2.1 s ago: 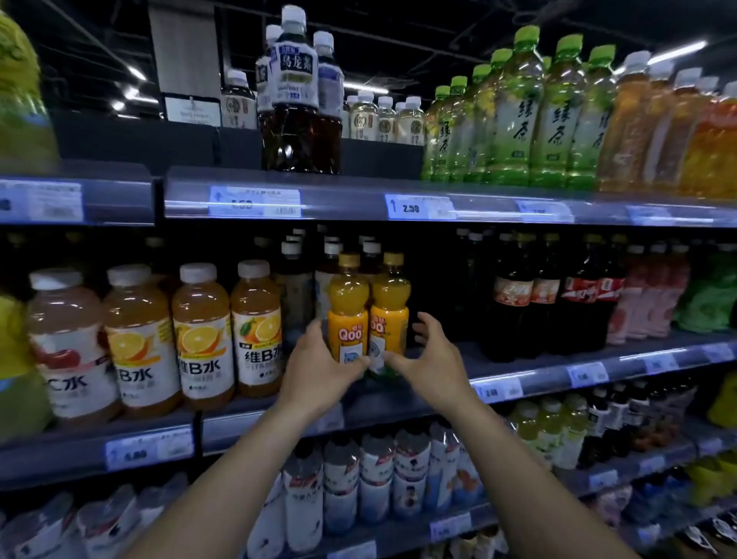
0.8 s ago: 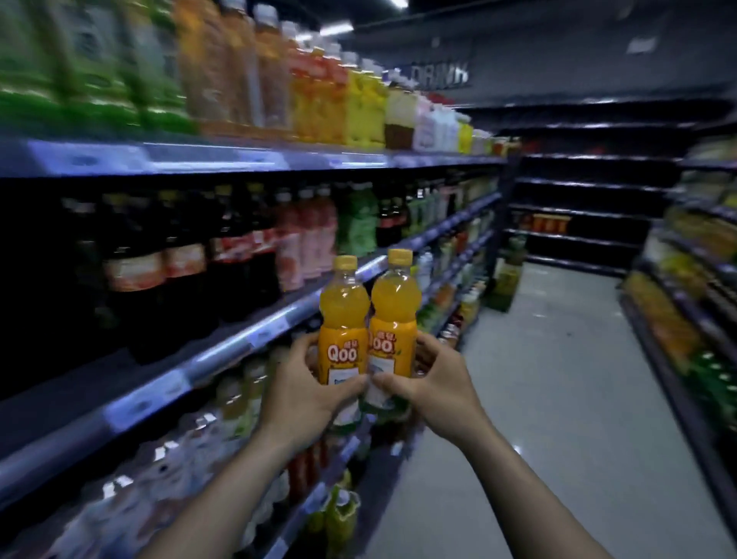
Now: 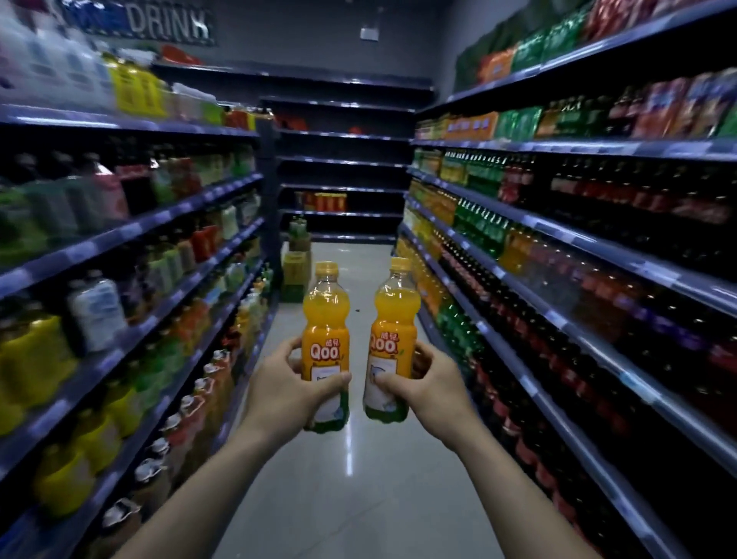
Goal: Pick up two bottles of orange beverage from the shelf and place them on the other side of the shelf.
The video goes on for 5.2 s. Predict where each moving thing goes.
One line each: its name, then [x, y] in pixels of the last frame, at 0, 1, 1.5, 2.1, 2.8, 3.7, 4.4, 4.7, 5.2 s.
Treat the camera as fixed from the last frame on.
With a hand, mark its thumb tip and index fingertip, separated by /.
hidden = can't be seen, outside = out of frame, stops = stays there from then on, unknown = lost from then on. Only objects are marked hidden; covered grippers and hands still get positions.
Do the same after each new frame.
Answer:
orange Qoo bottle with white label patch: [326, 346] [399, 199] [388, 184] [387, 174] [410, 169] [428, 166] [432, 167] [432, 165] [438, 166]
orange Qoo bottle with white label patch: [393, 340] [428, 207] [407, 190] [401, 179] [420, 172] [434, 165] stops
left hand: [350, 376]/[319, 341] [407, 210]/[400, 202] [393, 192]/[388, 186] [390, 182]/[386, 175] [411, 176]/[409, 171] [427, 171]/[429, 167] [428, 171]/[433, 167] [426, 168]/[433, 166] [428, 180]/[432, 179]
right hand: [376, 379]/[388, 355] [419, 219]/[430, 210] [401, 200]/[407, 194] [394, 186]/[401, 182] [415, 178]/[421, 174] [431, 171]/[434, 168] [428, 173]/[436, 165] [427, 173]/[434, 168] [433, 172]/[437, 168]

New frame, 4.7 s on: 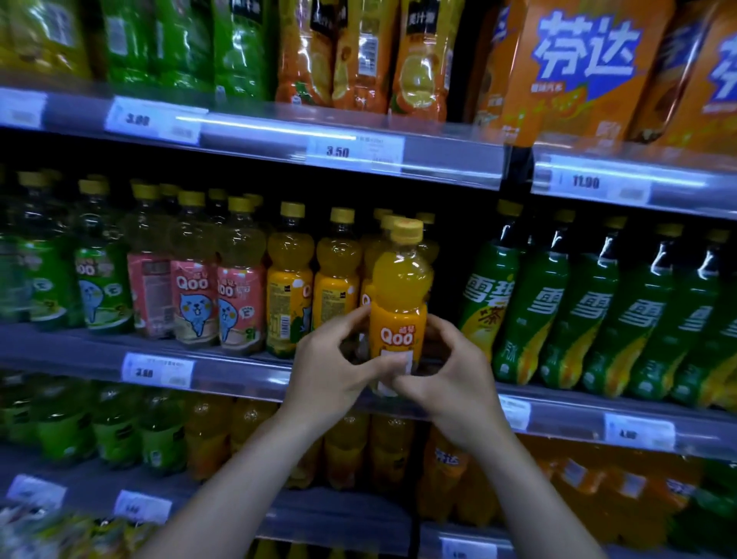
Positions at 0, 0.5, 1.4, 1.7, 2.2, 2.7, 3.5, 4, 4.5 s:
orange Qoo bottle with white label patch: [398, 309] [433, 299] [425, 296] [423, 297] [424, 297] [394, 296] stops
left hand: [405, 357]/[378, 306] [336, 392]/[315, 364] [335, 394]/[316, 366] [332, 394]/[316, 366] [331, 394]/[315, 365] [332, 348]/[309, 344] [300, 376]/[280, 364] [297, 384]/[281, 369] [232, 377]/[217, 355]
right hand: [381, 375]/[404, 321] [402, 347]/[428, 317] [407, 344]/[448, 301] [396, 340]/[455, 302] [403, 342]/[454, 309] [341, 219]/[358, 179] [326, 218]/[344, 213] [287, 214]/[309, 185] [279, 217]/[298, 204]

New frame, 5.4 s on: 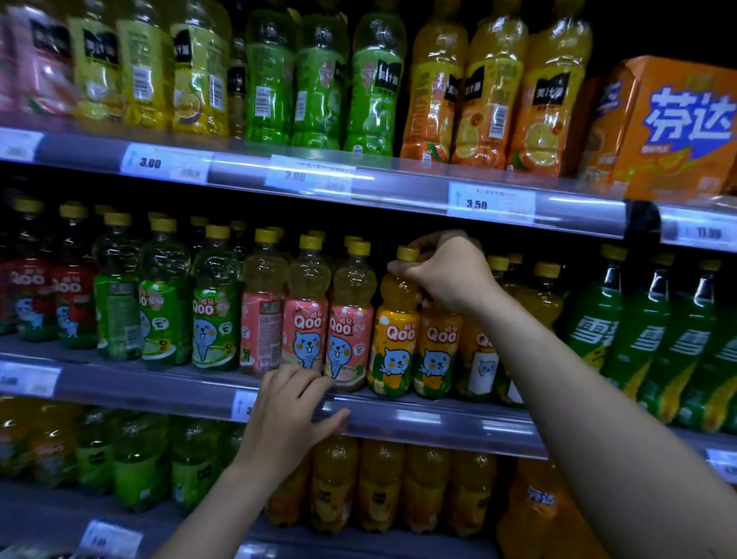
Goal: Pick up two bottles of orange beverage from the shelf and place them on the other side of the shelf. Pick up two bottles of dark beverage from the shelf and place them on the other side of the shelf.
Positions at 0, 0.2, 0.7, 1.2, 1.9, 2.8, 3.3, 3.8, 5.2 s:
left hand: [344, 413]/[327, 385] [346, 412]/[329, 386] [396, 476]/[393, 458] outside unknown
right hand: [389, 261]/[407, 248] [389, 258]/[415, 235] [468, 469]/[481, 446] outside unknown

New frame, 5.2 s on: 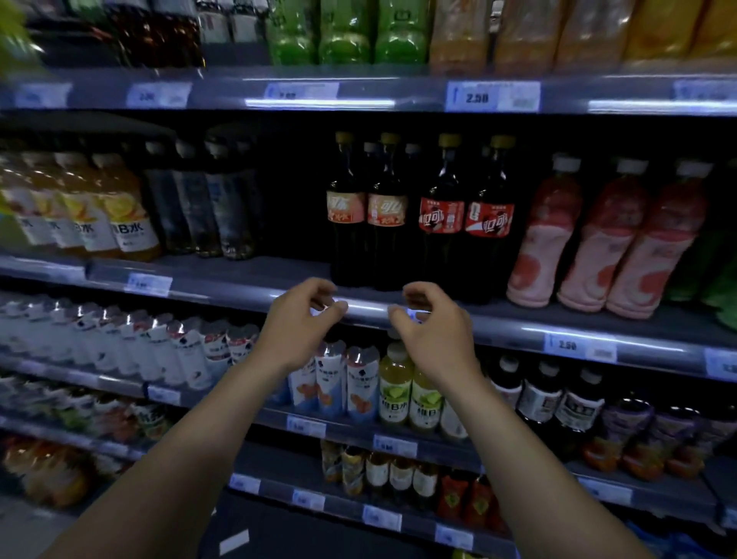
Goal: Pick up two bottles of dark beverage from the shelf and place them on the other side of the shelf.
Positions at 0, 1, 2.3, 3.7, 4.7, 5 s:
cola bottle with tan label: [347, 211] [338, 210] [568, 455] hidden hidden hidden
cola bottle with tan label: [387, 213] [381, 215] outside hidden hidden hidden
left hand: [342, 303]/[337, 294] [359, 253]/[348, 225] [565, 538]/[553, 508] unknown
right hand: [392, 304]/[404, 289] [368, 251]/[406, 234] outside unknown

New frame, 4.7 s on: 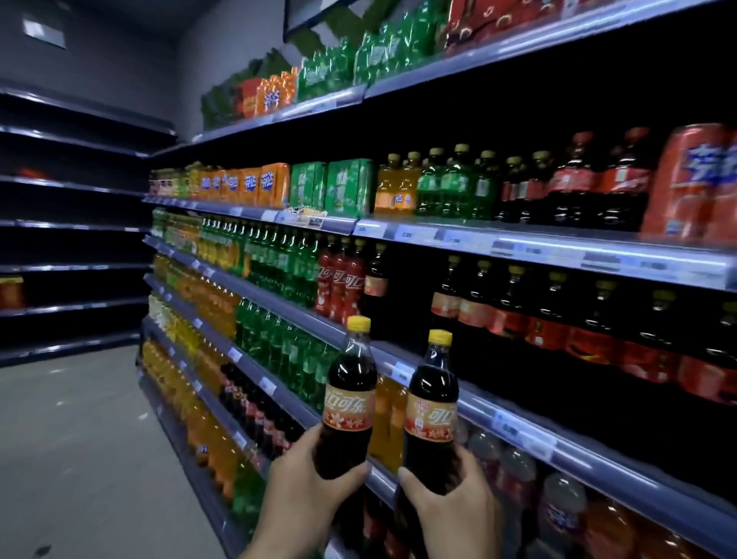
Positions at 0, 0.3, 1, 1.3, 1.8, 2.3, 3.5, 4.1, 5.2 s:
cola bottle with tan label: [348, 415] [349, 334] [393, 299] [395, 298] [394, 297] [388, 293] [392, 295] [392, 294] hidden
cola bottle with tan label: [431, 424] [400, 356] [419, 307] [419, 307] [416, 303] [419, 300] [417, 302] [418, 303] hidden
left hand: [371, 470]/[350, 435] [362, 376]/[354, 353] [400, 323]/[394, 305] [399, 322]/[394, 301] [398, 321]/[385, 295] [396, 316]/[378, 285] [393, 333]/[380, 298] [368, 351]/[369, 336] unknown
right hand: [394, 477]/[433, 445] [368, 388]/[405, 374] [395, 327]/[429, 317] [396, 324]/[434, 317] [393, 319]/[431, 313] [396, 317]/[437, 313] [396, 330]/[430, 319] [387, 359]/[411, 352] unknown

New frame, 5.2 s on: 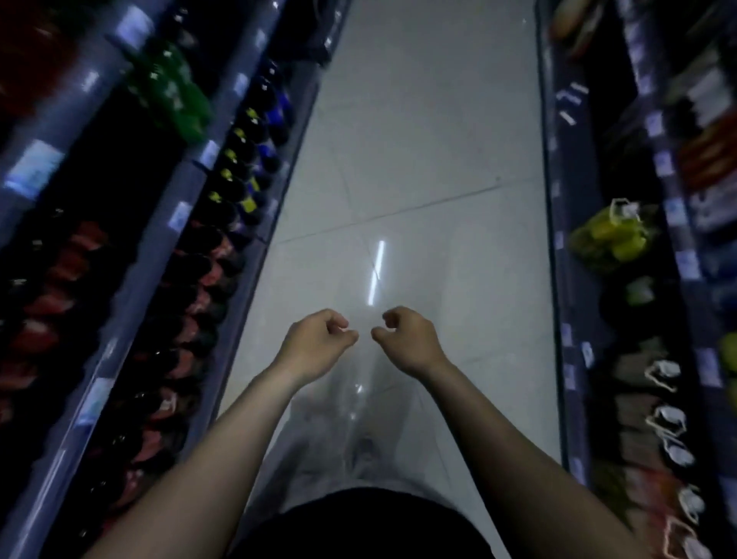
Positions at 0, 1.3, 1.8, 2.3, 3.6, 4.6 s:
left hand: [358, 331]/[350, 327] [610, 9]/[600, 13] outside outside outside outside
right hand: [371, 329]/[382, 318] [628, 30]/[633, 50] outside outside outside outside

